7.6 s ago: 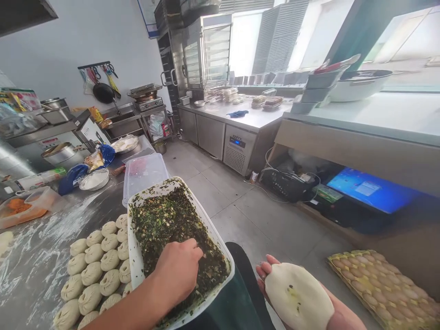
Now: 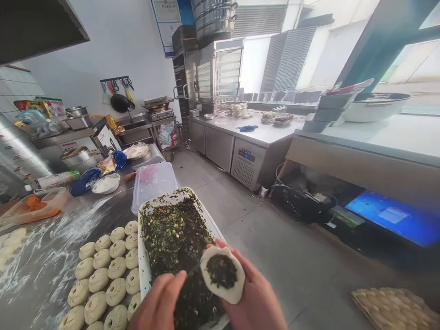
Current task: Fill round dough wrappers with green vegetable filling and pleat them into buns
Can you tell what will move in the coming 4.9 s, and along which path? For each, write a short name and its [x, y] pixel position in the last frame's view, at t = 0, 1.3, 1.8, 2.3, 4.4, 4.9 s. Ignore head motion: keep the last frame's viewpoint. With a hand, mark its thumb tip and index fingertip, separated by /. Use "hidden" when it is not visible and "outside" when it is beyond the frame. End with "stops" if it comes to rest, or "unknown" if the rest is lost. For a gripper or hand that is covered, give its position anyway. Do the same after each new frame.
round dough wrapper (bun): [222, 273] [229, 269] [218, 276] [222, 281] [214, 295] outside
flat metal filling spatula: [192, 273] [191, 282] [193, 282] [195, 281] hidden hidden
left hand: [165, 288]/[186, 267] [182, 287]/[192, 272] unknown
right hand: [230, 245]/[221, 240] [234, 244]/[227, 243] [230, 248]/[217, 247] [235, 253]/[220, 249] [223, 258]/[211, 259] unknown

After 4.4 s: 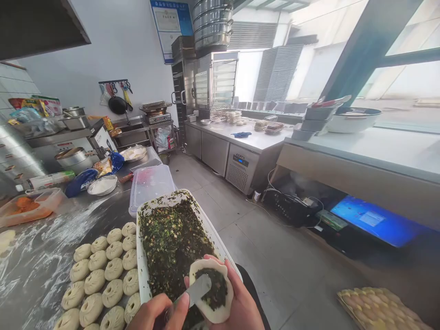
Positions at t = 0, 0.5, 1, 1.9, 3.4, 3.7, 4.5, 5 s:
round dough wrapper (bun): [212, 290] outside outside outside outside outside outside outside

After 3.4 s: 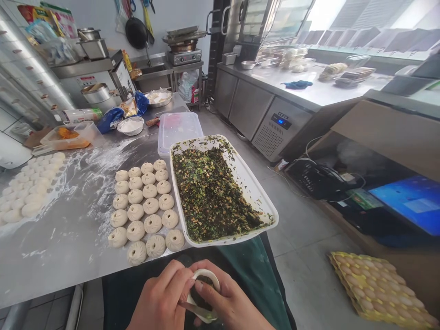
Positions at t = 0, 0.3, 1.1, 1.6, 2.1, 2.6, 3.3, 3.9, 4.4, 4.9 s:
round dough wrapper (bun): [204, 293] [204, 295] [205, 287] [205, 287] [205, 288] [204, 284] stops
flat metal filling spatula: [197, 310] [201, 311] [208, 308] [211, 301] [209, 315] [207, 304] [210, 310] stops
left hand: [189, 281]/[197, 281] [187, 283]/[198, 280] [189, 284]/[201, 279] [187, 285]/[203, 268] [192, 286]/[204, 280] [185, 281]/[200, 271] [190, 282]/[202, 271] [188, 284]/[200, 279] [192, 282]/[201, 283] [192, 281]/[206, 268]
right hand: [198, 278]/[193, 279] [193, 280]/[192, 285] [197, 299]/[192, 281] [199, 276]/[195, 280] [197, 280]/[195, 286] [201, 271]/[190, 271] [201, 269]/[194, 276] [210, 253]/[199, 277] [207, 251]/[194, 273] [205, 248]/[191, 274]

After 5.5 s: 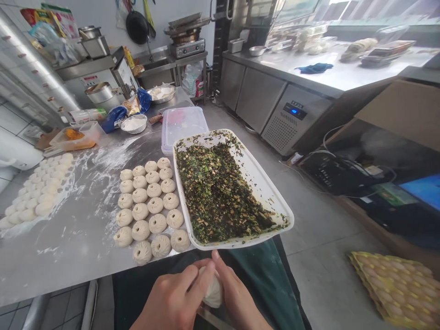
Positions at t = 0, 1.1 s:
left hand: [196, 289]/[212, 271] [188, 296]/[209, 281]

